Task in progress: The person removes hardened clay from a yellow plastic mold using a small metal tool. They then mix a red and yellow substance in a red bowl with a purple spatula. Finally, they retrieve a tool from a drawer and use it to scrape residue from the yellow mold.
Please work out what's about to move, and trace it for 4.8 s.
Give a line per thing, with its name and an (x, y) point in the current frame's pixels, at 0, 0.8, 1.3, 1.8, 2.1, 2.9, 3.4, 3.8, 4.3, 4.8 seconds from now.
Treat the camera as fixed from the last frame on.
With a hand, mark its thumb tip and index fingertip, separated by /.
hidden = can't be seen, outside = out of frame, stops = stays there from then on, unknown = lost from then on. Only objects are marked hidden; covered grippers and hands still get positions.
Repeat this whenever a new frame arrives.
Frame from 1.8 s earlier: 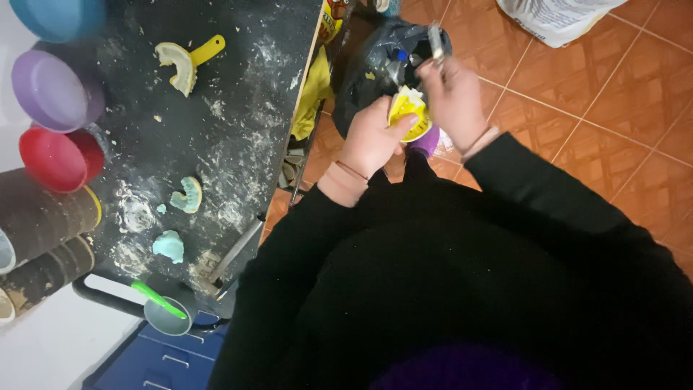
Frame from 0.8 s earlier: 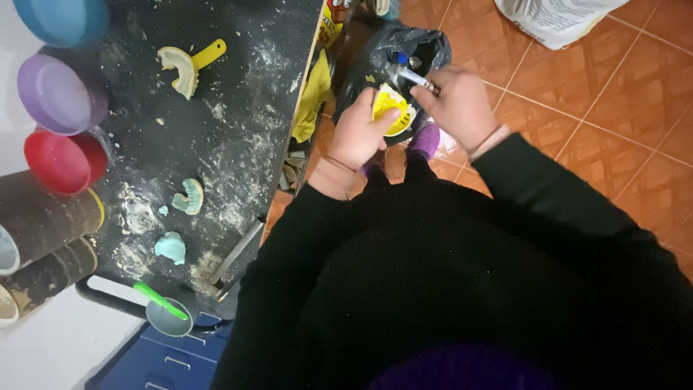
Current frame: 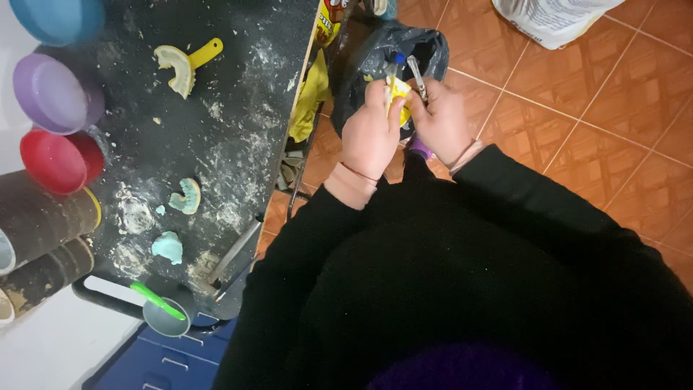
yellow dental impression tray: (398, 100) (377, 110) (385, 89) (380, 93) (382, 99) (384, 111) (369, 106) (393, 113) (389, 120) (391, 128)
small metal knife tool: (420, 85) (406, 76) (427, 65) (434, 90) (435, 98) (422, 97) (415, 97) (413, 96) (410, 95) (411, 103)
left hand: (400, 100)/(386, 86) (367, 87)/(388, 99) (380, 106)/(374, 68) (382, 117)/(374, 75) (387, 122)/(379, 84) (388, 120)/(383, 98) (351, 103)/(355, 84) (374, 131)/(385, 90) (405, 142)/(391, 76) (402, 147)/(394, 86)
right hand: (410, 93)/(410, 85) (404, 85)/(391, 85) (413, 75)/(413, 90) (395, 112)/(425, 87) (391, 123)/(425, 97) (391, 119)/(408, 127) (401, 113)/(421, 110) (402, 82)/(398, 106) (393, 129)/(411, 105) (394, 153)/(415, 111)

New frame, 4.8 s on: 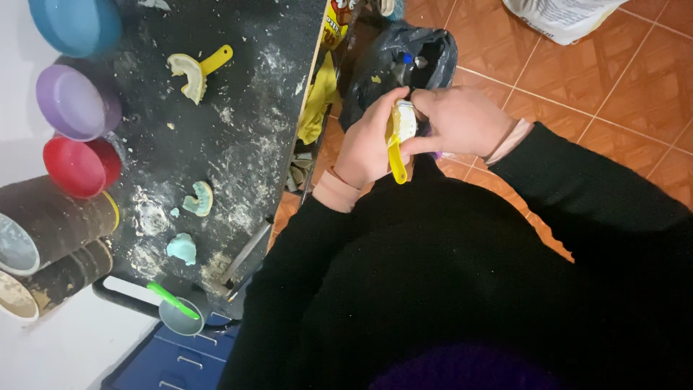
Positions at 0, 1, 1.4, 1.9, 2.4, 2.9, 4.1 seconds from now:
yellow dental impression tray: (400, 130) (401, 142) (384, 125) (389, 125) (388, 120) stops
small metal knife tool: (419, 105) (422, 119) (433, 123) (410, 107) (410, 100) hidden (439, 105)
left hand: (411, 149)/(402, 88) (407, 157)/(406, 100) (395, 142)/(381, 83) (406, 144)/(386, 86) (405, 137)/(385, 82) (402, 142)/(387, 83) (402, 138)/(395, 94)
right hand: (402, 154)/(423, 113) (408, 149)/(428, 136) (398, 139)/(419, 129) (391, 147)/(419, 117) (394, 143)/(423, 104) (391, 144)/(413, 102) (398, 123)/(417, 113)

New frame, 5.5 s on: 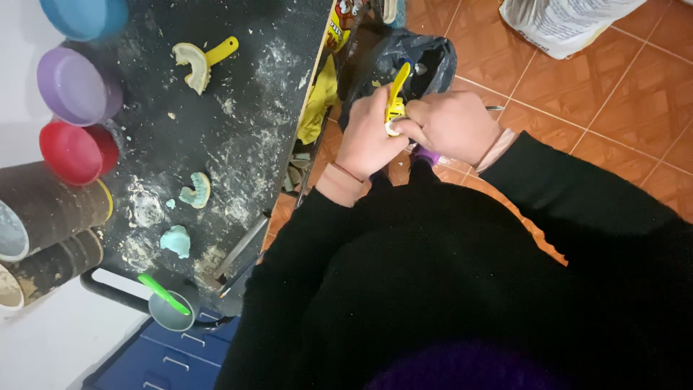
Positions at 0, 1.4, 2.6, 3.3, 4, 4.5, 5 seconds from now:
yellow dental impression tray: (396, 106) (384, 99) (391, 98) (388, 88) (391, 98) (386, 102) (387, 94)
small metal knife tool: (446, 109) (440, 107) (440, 94) (428, 78) (435, 108) (435, 89) (438, 82)
left hand: (407, 132)/(393, 86) (408, 117)/(380, 87) (417, 117)/(388, 81) (399, 121)/(377, 62) (375, 84)/(386, 71) (377, 103)/(387, 73) (382, 97)/(381, 63)
right hand: (396, 127)/(418, 118) (390, 131)/(417, 107) (396, 129)/(433, 97) (411, 106)/(416, 94) (409, 136)/(433, 104) (410, 121)/(440, 98) (433, 89)/(440, 77)

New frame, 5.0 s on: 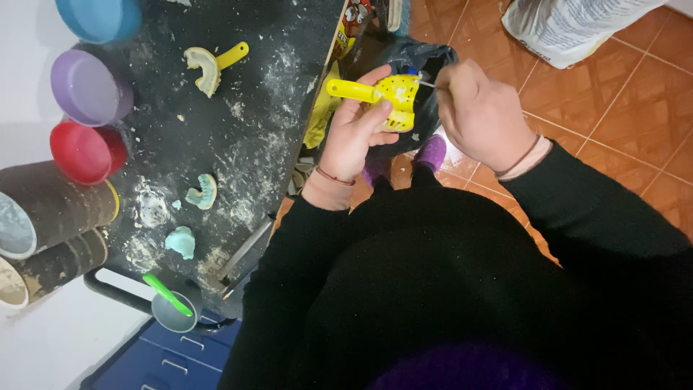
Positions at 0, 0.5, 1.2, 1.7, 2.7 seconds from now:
small metal knife tool: (442, 89) (438, 99) (442, 99) (444, 95) (465, 104)
left hand: (387, 103)/(386, 69) (391, 106)/(389, 75) (386, 99)/(384, 68) (366, 79)/(393, 67) (383, 80)/(403, 69)
right hand: (437, 96)/(444, 84) (428, 107)/(431, 102) (430, 112)/(431, 106) (429, 104)/(426, 95) (439, 105)/(441, 98)

